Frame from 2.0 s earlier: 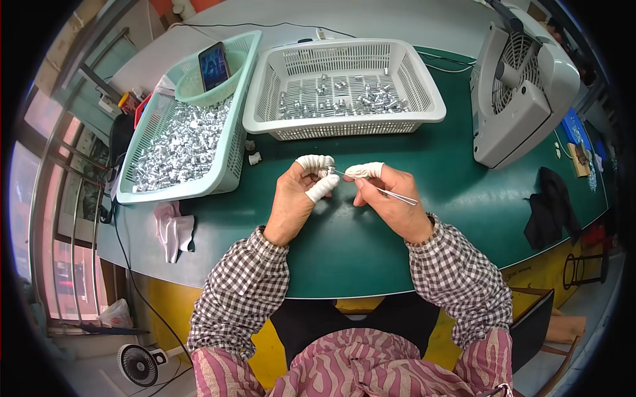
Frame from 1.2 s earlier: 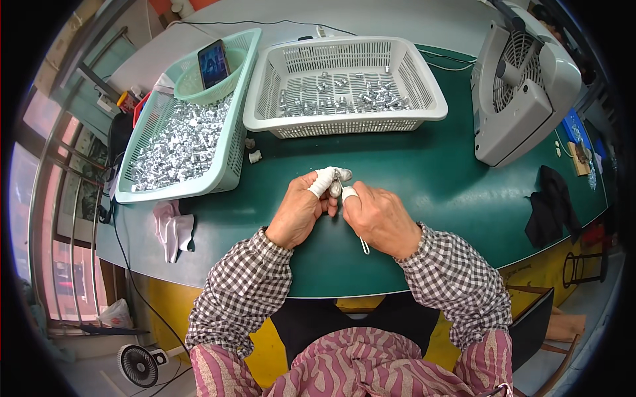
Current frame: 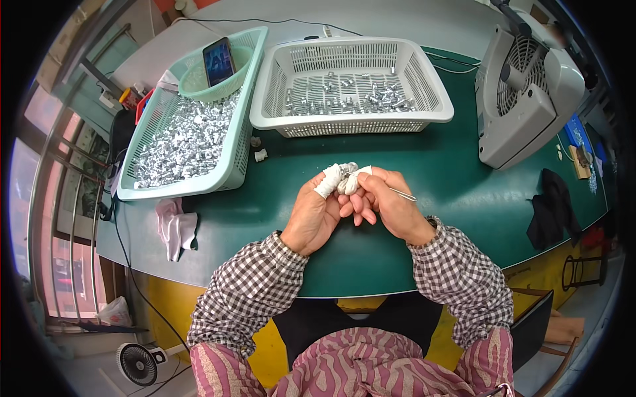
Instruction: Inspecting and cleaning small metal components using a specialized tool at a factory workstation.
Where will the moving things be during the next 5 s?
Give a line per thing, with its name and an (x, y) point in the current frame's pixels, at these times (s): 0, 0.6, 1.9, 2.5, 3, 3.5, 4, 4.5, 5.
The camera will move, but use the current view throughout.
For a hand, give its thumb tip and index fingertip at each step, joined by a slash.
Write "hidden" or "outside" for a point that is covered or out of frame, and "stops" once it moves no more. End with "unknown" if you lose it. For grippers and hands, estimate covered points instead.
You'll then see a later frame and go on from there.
thin metal pick tool with looped handle: (383, 186) (379, 206) (386, 168) (388, 181) (378, 190) (382, 187) (393, 156) (399, 152) (398, 153)
left hand: (336, 167)/(356, 178) (334, 168)/(353, 174) (334, 173)/(353, 174) (322, 163)/(341, 162) (327, 169)/(343, 167) (337, 175)/(348, 177) (344, 178)/(353, 180) (330, 158)/(325, 152) (328, 170)/(322, 162)
right hand: (354, 196)/(363, 207) (359, 197)/(365, 205) (369, 173)/(363, 175) (376, 178)/(369, 172) (358, 189)/(358, 181) (370, 179)/(365, 180) (385, 155)/(371, 167) (388, 151)/(378, 161) (389, 152)/(381, 161)

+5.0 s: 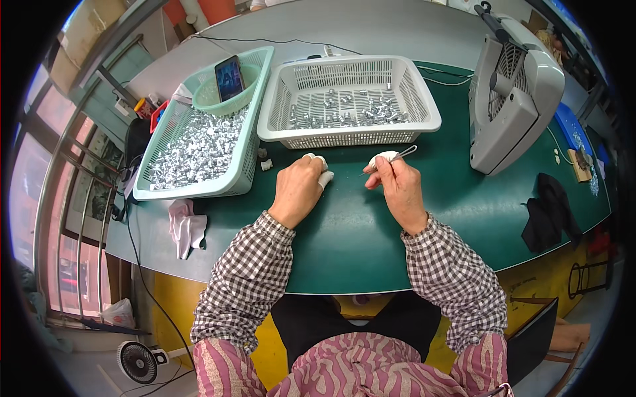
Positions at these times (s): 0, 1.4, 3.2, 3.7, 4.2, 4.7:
thin metal pick tool with looped handle: (389, 161) (391, 166) (370, 201) (379, 194) (375, 206) (375, 197)
left hand: (327, 178)/(321, 171) (205, 135)/(198, 131) (340, 188)/(339, 175) (327, 173)/(350, 176) (334, 178)/(354, 190) (330, 175)/(353, 182)
right hand: (379, 160)/(373, 168) (381, 165)/(373, 172) (361, 192)/(359, 187) (359, 195)/(355, 198) (353, 202)/(358, 210) (355, 194)/(356, 208)

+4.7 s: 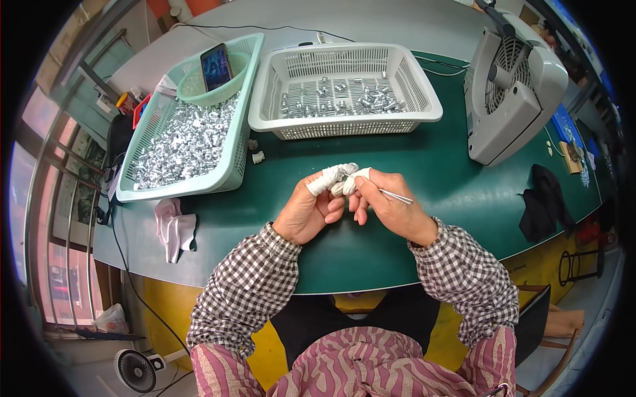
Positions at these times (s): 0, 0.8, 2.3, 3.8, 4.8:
thin metal pick tool with looped handle: (378, 189) (378, 181) (370, 201) (383, 180) (385, 190)
left hand: (330, 166)/(353, 173) (331, 168)/(350, 170) (331, 169)/(352, 172) (324, 174)/(324, 161) (325, 167)/(337, 162)
right hand: (357, 186)/(358, 200) (355, 193)/(359, 203) (353, 193)/(362, 200) (375, 171)/(373, 177) (363, 189)/(357, 177)

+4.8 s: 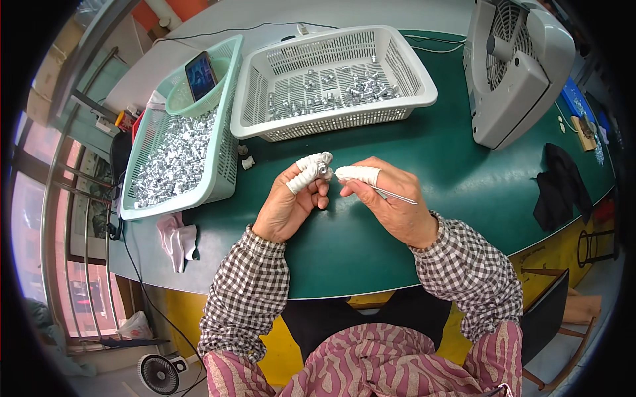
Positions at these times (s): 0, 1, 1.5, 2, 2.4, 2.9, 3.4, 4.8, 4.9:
thin metal pick tool with looped handle: (376, 189) (377, 161) (387, 144) (388, 142) (395, 145) (387, 145) (390, 149) (370, 199) (369, 205)
small silver metal component: (322, 170) (335, 176) hidden hidden hidden hidden hidden hidden hidden
left hand: (312, 167)/(326, 160) (328, 174)/(335, 176) (317, 171)/(312, 164) (301, 112)/(295, 101) (232, 138)/(232, 124) (190, 180)/(183, 177) (314, 175)/(325, 160) (319, 171)/(334, 164) (314, 170)/(329, 164)
right hand: (351, 189)/(344, 177) (356, 169)/(349, 173) (371, 144)/(362, 154) (371, 145)/(363, 153) (375, 148)/(367, 155) (371, 148)/(364, 154) (371, 151)/(363, 155) (354, 189)/(351, 179) (350, 194)/(348, 185)

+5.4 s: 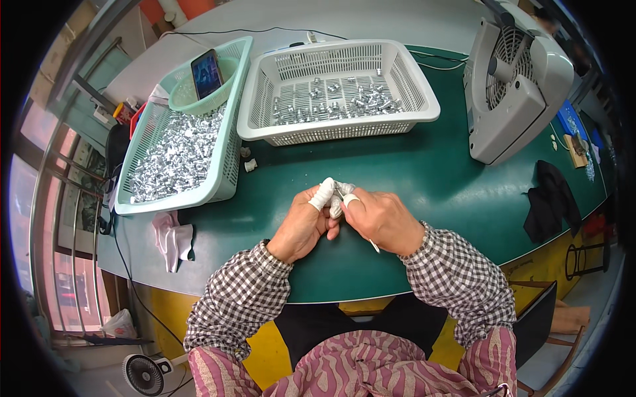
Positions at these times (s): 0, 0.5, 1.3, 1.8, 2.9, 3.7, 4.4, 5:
thin metal pick tool with looped handle: (358, 221) (364, 185) (369, 198) (367, 203) (365, 196) (338, 211) (339, 213) (335, 205)
small silver metal component: (335, 189) (326, 176) (323, 174) (324, 179) (326, 181) hidden hidden hidden
left hand: (327, 183)/(347, 195) (319, 169)/(345, 173) (314, 171)/(338, 166) (316, 173)/(340, 170) (317, 176)/(340, 177) (304, 176)/(321, 175) (306, 172)/(322, 177) (300, 172)/(316, 176)
right hand: (348, 208)/(360, 212) (337, 186)/(335, 202) (352, 192)/(352, 204) (350, 197)/(354, 208) (345, 192)/(346, 202) (331, 203)/(340, 204) (329, 203)/(339, 204) (324, 198)/(333, 199)

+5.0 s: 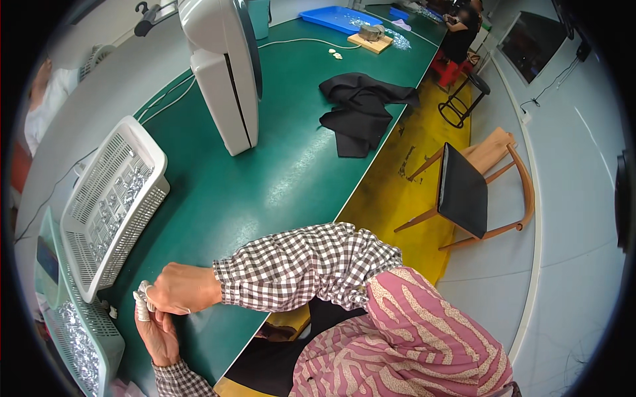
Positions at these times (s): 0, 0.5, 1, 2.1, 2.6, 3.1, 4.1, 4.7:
thin metal pick tool with looped handle: (168, 300) (157, 291) (157, 291) (153, 280) (152, 267) (158, 291) (163, 267) (157, 270)
small silver metal component: hidden hidden hidden (131, 296) (134, 291) (139, 291) (153, 289) (154, 288)
left hand: (134, 295)/(146, 287) (133, 299)/(141, 288) (132, 300)/(138, 283) (126, 302)/(131, 286) (124, 298)/(120, 280) (126, 299)/(132, 284) (144, 291)/(153, 282) (146, 292)/(151, 283)
right hand: (156, 303)/(164, 297) (149, 296)/(160, 300) (147, 293)/(152, 295) (143, 291)/(144, 291) (140, 279)/(136, 277) (146, 296)/(135, 288) (156, 286)/(152, 283) (144, 281)/(147, 279)

